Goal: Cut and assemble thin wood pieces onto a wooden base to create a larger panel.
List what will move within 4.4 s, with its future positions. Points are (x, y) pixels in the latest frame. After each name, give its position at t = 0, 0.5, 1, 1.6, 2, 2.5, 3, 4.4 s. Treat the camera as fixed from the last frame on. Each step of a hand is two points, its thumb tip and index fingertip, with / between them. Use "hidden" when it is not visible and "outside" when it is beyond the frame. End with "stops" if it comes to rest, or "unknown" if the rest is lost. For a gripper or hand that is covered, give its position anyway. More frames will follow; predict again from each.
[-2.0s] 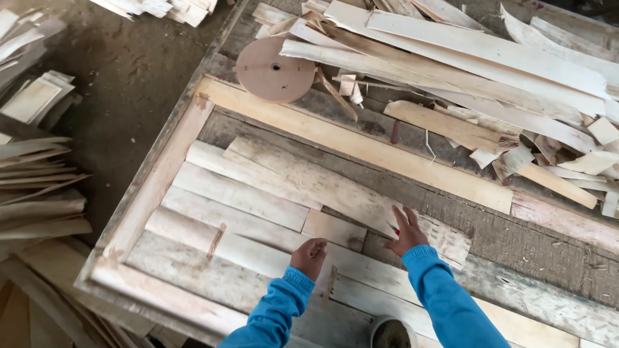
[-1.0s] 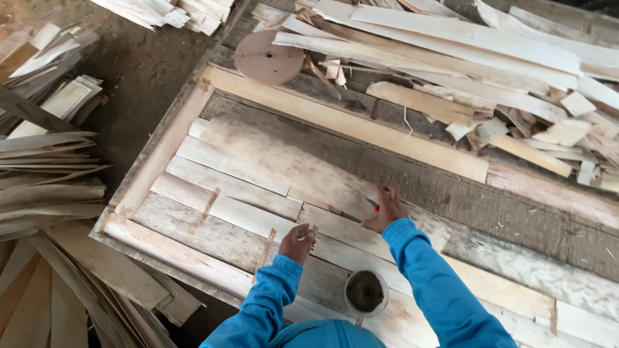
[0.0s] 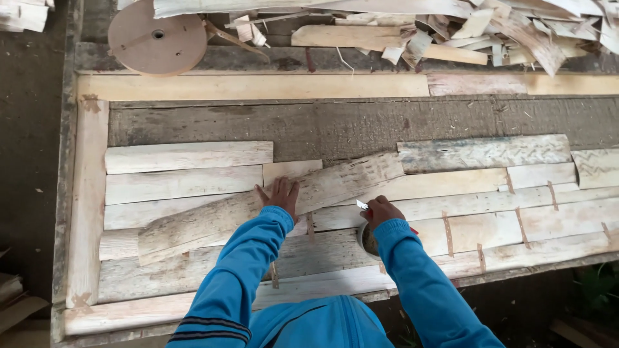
long mottled wood veneer strip: (269, 205) (272, 195) (267, 153) (266, 147) (266, 146) (266, 146) (267, 141) (271, 137)
red utility knife: (369, 210) (378, 196) (394, 156) (358, 127) (359, 123) (357, 125) (366, 147) (384, 171)
left hand: (295, 217)/(297, 185) (295, 201)/(301, 167) (293, 160)/(301, 127) (344, 143)/(340, 124) (344, 147)/(340, 124) (345, 147)/(340, 124) (342, 143)/(340, 121) (215, 193)/(214, 192)
right hand: (364, 210)/(370, 208) (368, 205)/(376, 197) (401, 131)/(380, 147) (355, 145)/(358, 146) (358, 142)/(359, 145) (358, 149)/(359, 148) (367, 178)/(367, 172) (273, 343)/outside

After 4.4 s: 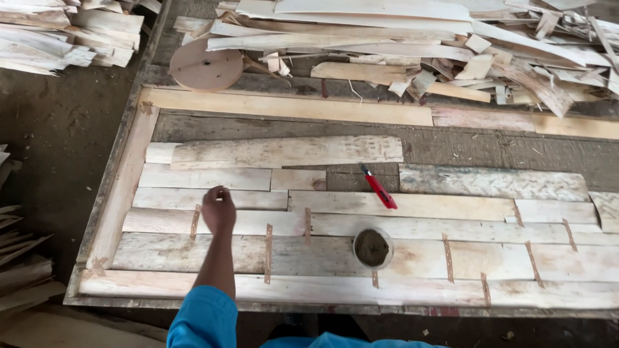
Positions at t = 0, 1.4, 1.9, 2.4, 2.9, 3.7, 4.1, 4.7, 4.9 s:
long mottled wood veneer strip: (280, 152) (280, 152) (280, 156) (275, 162) stops
red utility knife: (379, 189) (367, 182) (361, 160) (356, 149) (356, 149) (354, 156) (358, 163) stops
right hand: (249, 334)/(250, 342) (362, 191)/(372, 183) (359, 164)/(361, 172) (354, 154)/(356, 161) (354, 153)/(356, 160) (349, 161)/(355, 168) (353, 168)/(357, 176) stops

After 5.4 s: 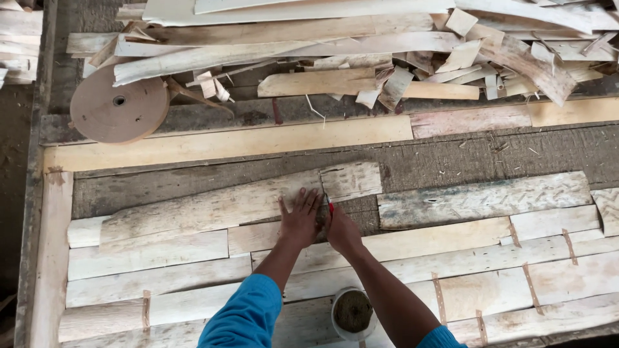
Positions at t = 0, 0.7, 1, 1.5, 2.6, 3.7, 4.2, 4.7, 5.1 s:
long mottled wood veneer strip: (230, 208) (232, 208) (230, 209) (228, 208) (227, 211) (226, 211) (223, 213) (219, 213) (220, 209)
red utility knife: (330, 207) (333, 211) (333, 211) (332, 208) (335, 219) (331, 209) (334, 218) (352, 238) (383, 184)
left hand: (320, 225)/(321, 196) (323, 234)/(325, 198) (323, 235)/(323, 198) (322, 236)/(323, 198) (328, 238)/(321, 198) (325, 237)/(323, 197) (314, 231)/(325, 198) (333, 233)/(324, 197) (347, 218)/(331, 193)
right hand: (329, 213)/(333, 218) (330, 217)/(335, 221) (329, 217)/(334, 221) (328, 216)/(333, 218) (332, 221)/(336, 229) (328, 214)/(334, 219) (328, 224)/(334, 229) (340, 230)/(345, 232) (380, 191)/(382, 188)

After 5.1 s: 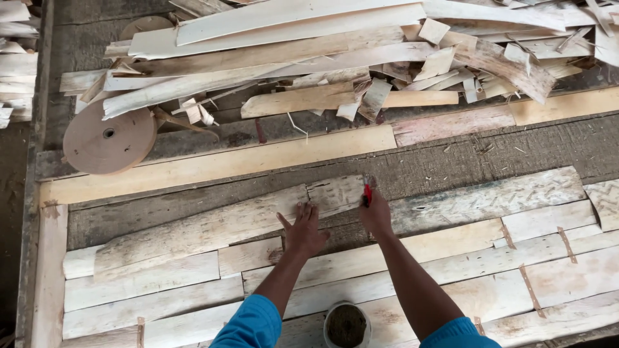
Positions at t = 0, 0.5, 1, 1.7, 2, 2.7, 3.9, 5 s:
long mottled wood veneer strip: (207, 229) (204, 230) (204, 230) (203, 230) (203, 230) (201, 230) (206, 230) (276, 193)
red utility knife: (368, 193) (377, 189) (331, 119) (325, 208) (315, 201) (313, 201) (321, 210) (395, 192)
short mottled veneer piece: (338, 195) (336, 181) (291, 120) (272, 108) stops
left hand: (332, 229)/(315, 206) (322, 201)/(310, 186) (256, 128)/(257, 122) (305, 216)/(304, 196) (303, 216)/(302, 197) (304, 216)/(302, 195) (262, 239)/(257, 217) (259, 219)/(238, 200)
right hand: (365, 200)/(367, 197) (367, 183)/(371, 178) (318, 122)/(324, 117) (319, 209)/(323, 208) (310, 206)/(317, 205) (309, 208)/(316, 207) (309, 212)/(316, 210) (384, 187)/(392, 185)

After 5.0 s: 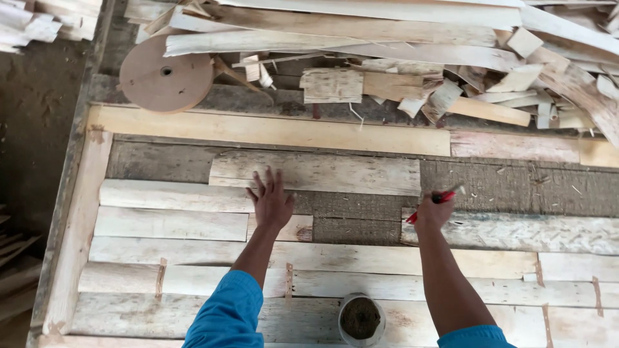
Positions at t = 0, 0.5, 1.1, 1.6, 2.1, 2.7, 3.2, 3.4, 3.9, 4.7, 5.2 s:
long mottled wood veneer strip: (315, 173) (318, 173) (386, 184) (414, 187) stops
red utility knife: (437, 201) (349, 186) (385, 191) (351, 193) (361, 190) (355, 187) (353, 184) (354, 185) (354, 202) (355, 212) (355, 213)
left hand: (294, 194)/(278, 170) (236, 176)/(213, 162) (287, 187)/(281, 168) (329, 203)/(330, 175) (339, 204)/(343, 177) (339, 205)/(342, 181) (337, 206)/(341, 182) (338, 205)/(342, 181) (338, 204)/(341, 180) (341, 199)/(341, 178) (340, 198)/(341, 177)
right hand: (426, 194)/(436, 193) (347, 195)/(348, 179) (376, 200)/(385, 187) (346, 203)/(351, 201) (354, 198)/(360, 200) (348, 198)/(356, 199) (347, 203)/(355, 195) (350, 205)/(359, 193) (349, 217)/(354, 216) (352, 231)/(358, 223) (351, 232)/(358, 225)

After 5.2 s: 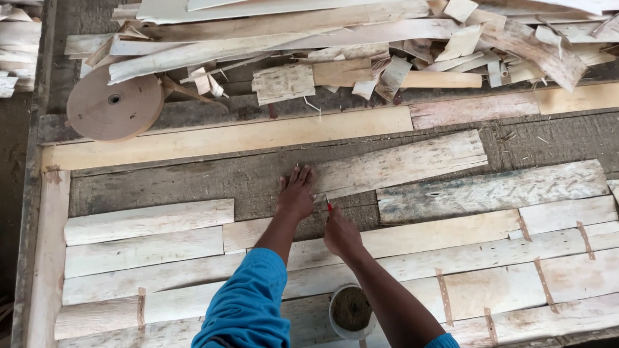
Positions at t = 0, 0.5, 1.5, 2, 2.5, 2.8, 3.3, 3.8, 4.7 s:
red utility knife: (330, 206) (333, 189) (323, 179) (323, 176) (326, 196) (329, 206) (330, 212) (328, 184) (323, 177)
right hand: (328, 226)/(335, 217) (327, 203)/(335, 204) (320, 193)/(327, 191) (320, 194)/(328, 188) (325, 213)/(330, 209) (327, 222)/(332, 219) (328, 229)/(333, 227) (325, 197)/(331, 197) (319, 191)/(326, 191)

